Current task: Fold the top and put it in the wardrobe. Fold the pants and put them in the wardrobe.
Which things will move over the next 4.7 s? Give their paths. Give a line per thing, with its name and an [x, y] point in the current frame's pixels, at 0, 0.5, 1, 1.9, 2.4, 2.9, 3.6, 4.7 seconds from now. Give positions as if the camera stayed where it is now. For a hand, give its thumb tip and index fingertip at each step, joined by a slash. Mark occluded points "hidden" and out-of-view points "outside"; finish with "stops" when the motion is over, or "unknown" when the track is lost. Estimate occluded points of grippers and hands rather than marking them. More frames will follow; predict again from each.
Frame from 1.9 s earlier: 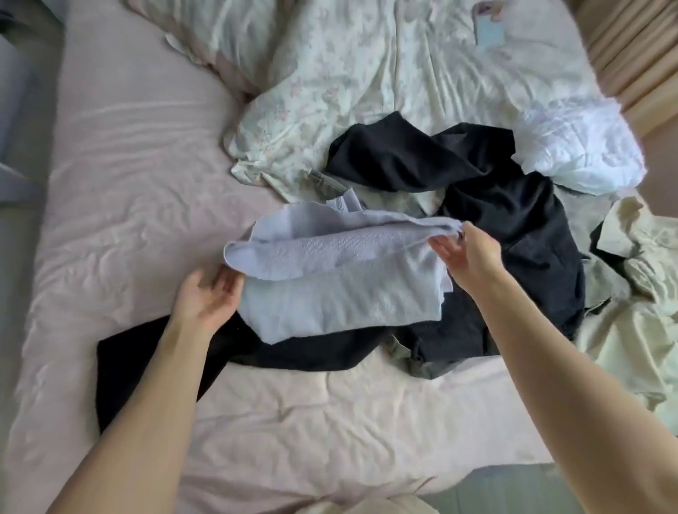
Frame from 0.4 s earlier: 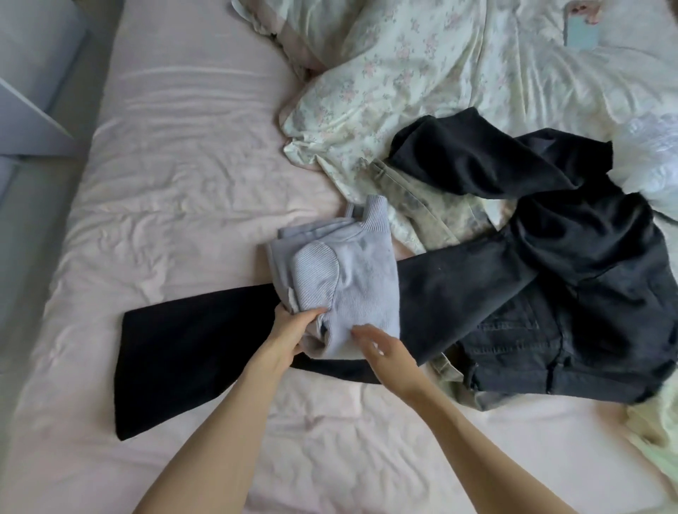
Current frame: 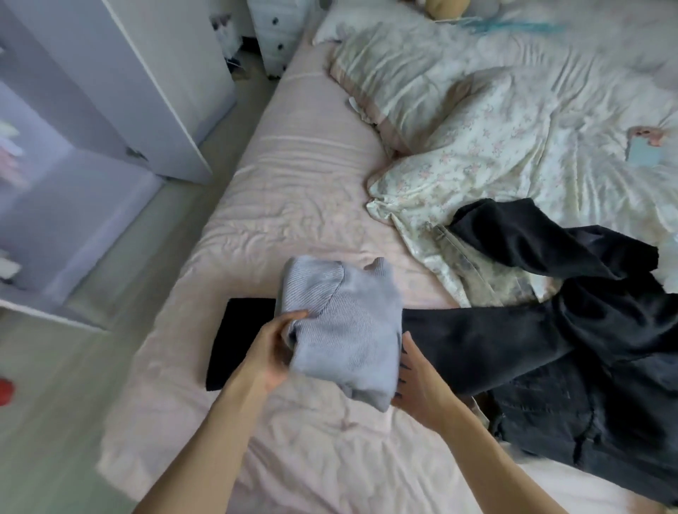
light grey ribbed top: [343, 326] outside outside outside outside outside outside outside
left hand: [307, 318]/[314, 326] outside outside outside unknown
right hand: [400, 328]/[370, 348] [3, 248]/[32, 238] outside outside outside outside outside outside

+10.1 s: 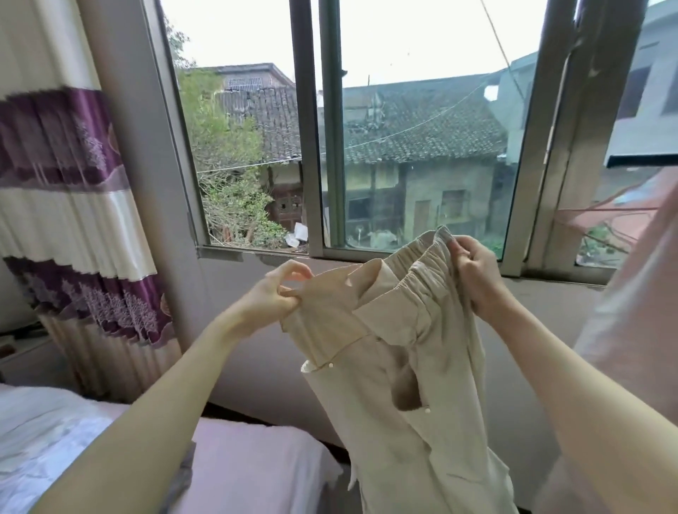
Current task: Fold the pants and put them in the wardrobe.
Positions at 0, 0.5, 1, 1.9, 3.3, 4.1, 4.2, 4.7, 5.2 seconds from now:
beige cargo pants: [408, 382] [403, 407] [313, 422] [304, 462] [356, 471] outside outside hidden outside
left hand: [299, 300]/[314, 281] [327, 296]/[331, 298] [315, 275]/[320, 282] [247, 322]/[255, 325] [319, 332]/[363, 354] [57, 413]/[50, 412] outside unknown
right hand: [446, 241]/[435, 244] [454, 283]/[435, 256] [383, 396]/[391, 392] [391, 390]/[395, 397] [379, 366]/[360, 356] [127, 322]/[121, 294] [64, 365]/[60, 323] unknown

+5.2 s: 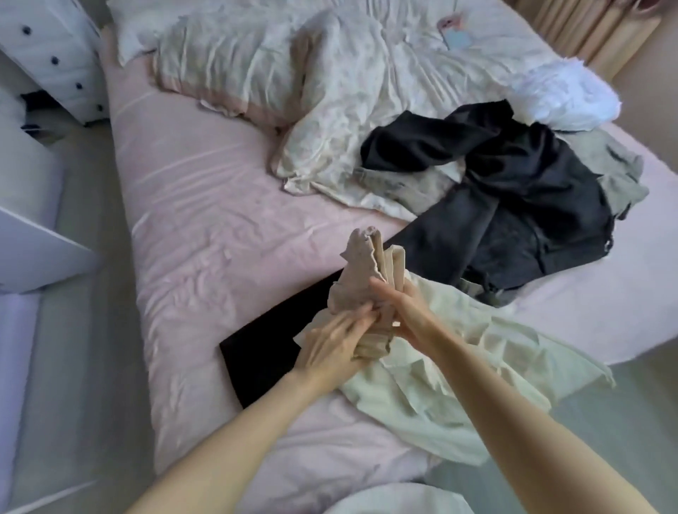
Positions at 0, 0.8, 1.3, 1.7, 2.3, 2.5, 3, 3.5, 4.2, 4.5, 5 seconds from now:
beige cargo pants: [429, 366] [434, 351] [418, 320] [407, 312] [414, 337] [408, 338] [371, 290] [407, 328] [361, 300] [154, 359] outside
left hand: [378, 353]/[374, 314] [385, 315]/[352, 289] [367, 267]/[366, 252] [362, 286]/[363, 245] [370, 307]/[341, 268] [377, 312]/[351, 286] [365, 269]/[353, 234] [388, 306]/[361, 283] [326, 284]/[327, 286] [44, 379]/[77, 358] unknown
right hand: [367, 282]/[368, 277] [417, 344]/[423, 325] [418, 267]/[408, 275] [399, 256]/[374, 264] [393, 333]/[406, 306] [409, 321]/[424, 309] [404, 255]/[388, 251] [444, 323]/[474, 321] [391, 260]/[401, 254] [188, 286]/[197, 273] outside

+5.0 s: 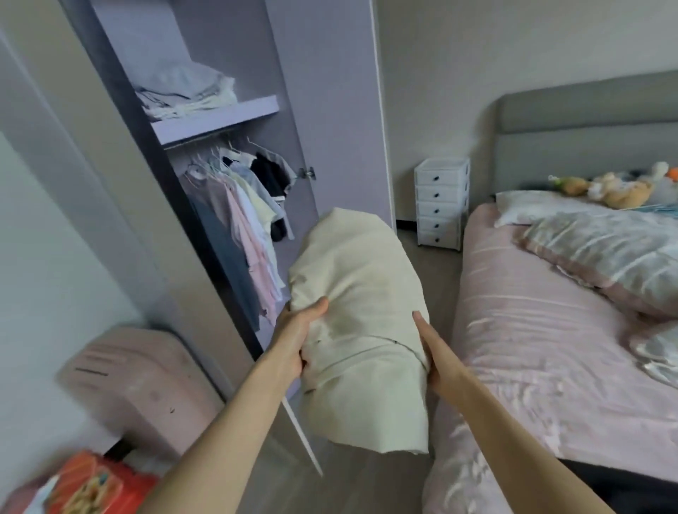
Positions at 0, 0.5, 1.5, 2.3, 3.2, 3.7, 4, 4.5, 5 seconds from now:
beige cargo pants: [362, 331] [319, 222] [148, 43] [78, 90] [107, 87] hidden hidden hidden hidden
left hand: [331, 299]/[324, 295] [284, 195]/[279, 196] [99, 25]/[92, 31] [72, 87]/[47, 64] [72, 97]/[49, 86] [219, 215]/[207, 215] [324, 327]/[319, 344] [565, 466]/[597, 501] outside
right hand: [409, 314]/[396, 317] [351, 191]/[352, 205] [177, 44]/[165, 16] [89, 93]/[61, 69] [94, 79]/[86, 84] [207, 221]/[208, 221] [301, 317]/[308, 324] [494, 484]/[510, 491] outside

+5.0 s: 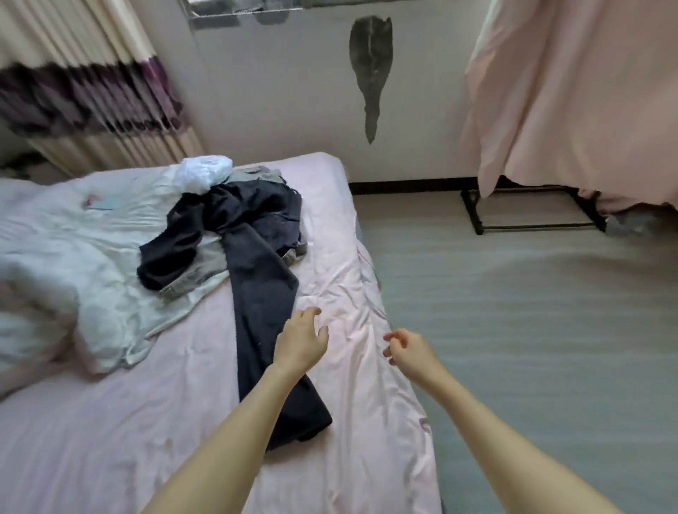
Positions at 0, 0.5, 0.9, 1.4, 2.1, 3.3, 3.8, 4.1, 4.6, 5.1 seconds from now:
black jeans: [242, 233] [242, 233] [236, 248] [230, 314] [255, 313] [308, 337] [451, 200] [580, 124] [557, 162] [325, 255]
left hand: [324, 324]/[318, 308] [288, 348]/[275, 321] [256, 357]/[272, 343] [252, 432]/[257, 433] [244, 332]/[230, 316] [270, 264]/[273, 268] [435, 41]/[445, 53] outside outside [211, 154]/[197, 50]
right hand: [396, 346]/[382, 342] [315, 334]/[311, 330] [268, 302]/[290, 305] [299, 420]/[289, 423] [314, 379]/[309, 385] [327, 257]/[327, 256] [598, 38]/[574, 66] outside outside [220, 137]/[221, 112]

